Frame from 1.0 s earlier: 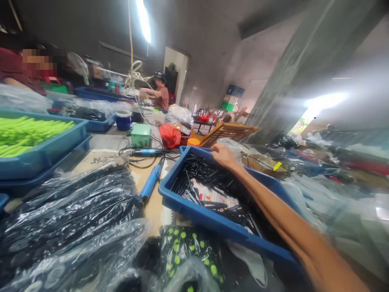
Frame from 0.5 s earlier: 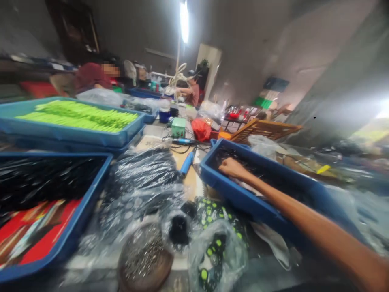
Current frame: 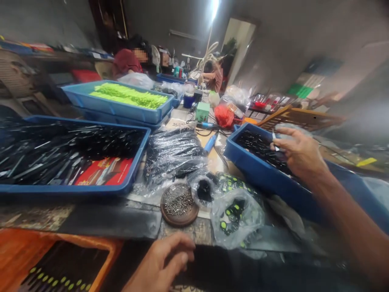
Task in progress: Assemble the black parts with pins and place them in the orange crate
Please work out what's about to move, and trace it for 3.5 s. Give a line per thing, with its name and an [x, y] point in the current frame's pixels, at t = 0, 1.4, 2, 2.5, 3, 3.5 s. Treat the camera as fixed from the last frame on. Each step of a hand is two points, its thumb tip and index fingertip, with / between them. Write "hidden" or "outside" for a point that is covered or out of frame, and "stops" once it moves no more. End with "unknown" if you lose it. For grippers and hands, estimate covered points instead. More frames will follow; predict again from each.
black plastic arm: [277, 142] [167, 252] [165, 250] [163, 253] [162, 256] [171, 266]
small black plastic insert: hidden hidden hidden [206, 197] [173, 256] [176, 259]
left hand: [188, 254]/[193, 251] [167, 256]/[176, 264] [164, 253]/[168, 254] [162, 253]/[167, 257] [162, 252]/[168, 258] [170, 261]/[173, 270]
right hand: [273, 137]/[275, 132] [222, 238]/[218, 235] [206, 193]/[202, 190] [207, 199]/[204, 204] [180, 252]/[184, 264] [182, 253]/[185, 262]

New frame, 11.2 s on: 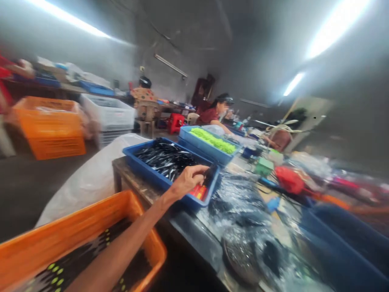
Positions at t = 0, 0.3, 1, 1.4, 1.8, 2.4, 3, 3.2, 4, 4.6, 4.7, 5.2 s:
second black plastic arm: [207, 173] [247, 257] [264, 275] outside outside hidden hidden hidden hidden hidden hidden hidden
left hand: [204, 179]/[213, 173] [235, 248]/[249, 236] [263, 283]/[258, 275] outside outside outside outside outside outside outside outside [268, 271]/[256, 273]

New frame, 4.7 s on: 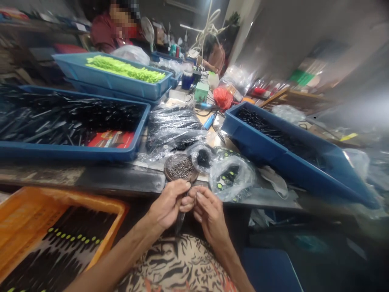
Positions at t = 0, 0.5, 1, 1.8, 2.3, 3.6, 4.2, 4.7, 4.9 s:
black plastic arm: [181, 217] [175, 211] [179, 202] [168, 193] [166, 194] [164, 192] [178, 197] [177, 199] [177, 201]
black strip with round head: hidden hidden hidden hidden [168, 148] [171, 141] [187, 191] [185, 194] [184, 196]
left hand: [196, 185]/[188, 189] [185, 176]/[179, 182] [177, 184]/[175, 191] [171, 190]/[169, 196] [169, 191]/[169, 195] [169, 189]/[168, 194] [180, 197]/[180, 201] [180, 198]/[181, 204] [182, 199]/[181, 205]
right hand: [199, 192]/[194, 191] [181, 206]/[179, 215] [186, 199]/[185, 207] [179, 140]/[171, 139] [170, 146]/[167, 144] [170, 138]/[172, 141] [192, 186]/[188, 185] [191, 189]/[187, 188] [190, 191]/[187, 190]

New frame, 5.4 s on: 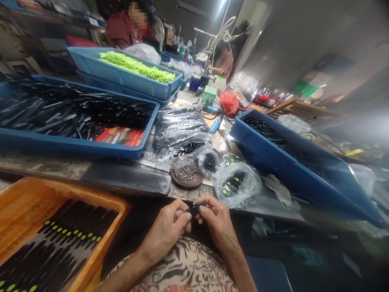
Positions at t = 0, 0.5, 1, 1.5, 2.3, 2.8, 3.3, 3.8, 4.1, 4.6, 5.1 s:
black plastic arm: [188, 212] [194, 220] [194, 221] [194, 220] [195, 216] [177, 196] [175, 195] [173, 195] [173, 194] [179, 191] [183, 190]
black strip with round head: [195, 209] [198, 218] [198, 219] [200, 218] [198, 215] [181, 193] [178, 193] [176, 192] [176, 191] [182, 188] [185, 188]
left hand: [191, 213]/[189, 219] [191, 224]/[193, 227] [188, 226]/[193, 230] [201, 222]/[199, 224] [202, 218]/[196, 221] [181, 197]/[179, 200] [180, 196]/[178, 199] [178, 194]/[177, 196] [178, 195]/[176, 196] [184, 194]/[183, 195] [187, 191]/[187, 192]
right hand: [200, 206]/[196, 204] [202, 217]/[199, 216] [201, 219]/[198, 218] [205, 215]/[201, 215] [203, 212]/[198, 212] [190, 185]/[188, 176] [189, 186]/[185, 186] [188, 189]/[185, 193] [182, 196]/[180, 197] [188, 194]/[188, 193] [193, 191]/[195, 190]

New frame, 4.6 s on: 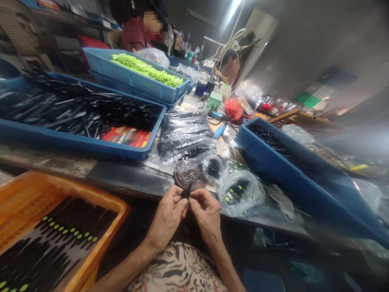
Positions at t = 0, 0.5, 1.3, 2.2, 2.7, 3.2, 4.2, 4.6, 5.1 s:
black plastic arm: [184, 195] [187, 195] [187, 197] [190, 204] [188, 212] [188, 213] [188, 212] [187, 212] [185, 212]
black strip with round head: [186, 193] [189, 193] [190, 194] [194, 200] [194, 202] [194, 203] [195, 201] [193, 203] [191, 202]
left hand: [188, 199]/[187, 199] [192, 196]/[191, 198] [189, 200]/[192, 200] [196, 204]/[194, 206] [195, 203]/[194, 206] [195, 204]/[192, 206] [196, 203]/[197, 207] [193, 206]/[192, 205] [191, 203]/[192, 204]
right hand: [192, 199]/[192, 198] [197, 196]/[199, 196] [195, 197]/[197, 196] [201, 194]/[196, 194] [199, 194]/[197, 202] [198, 195]/[198, 203] [200, 194]/[197, 201] [197, 195]/[195, 201] [195, 195]/[194, 203]

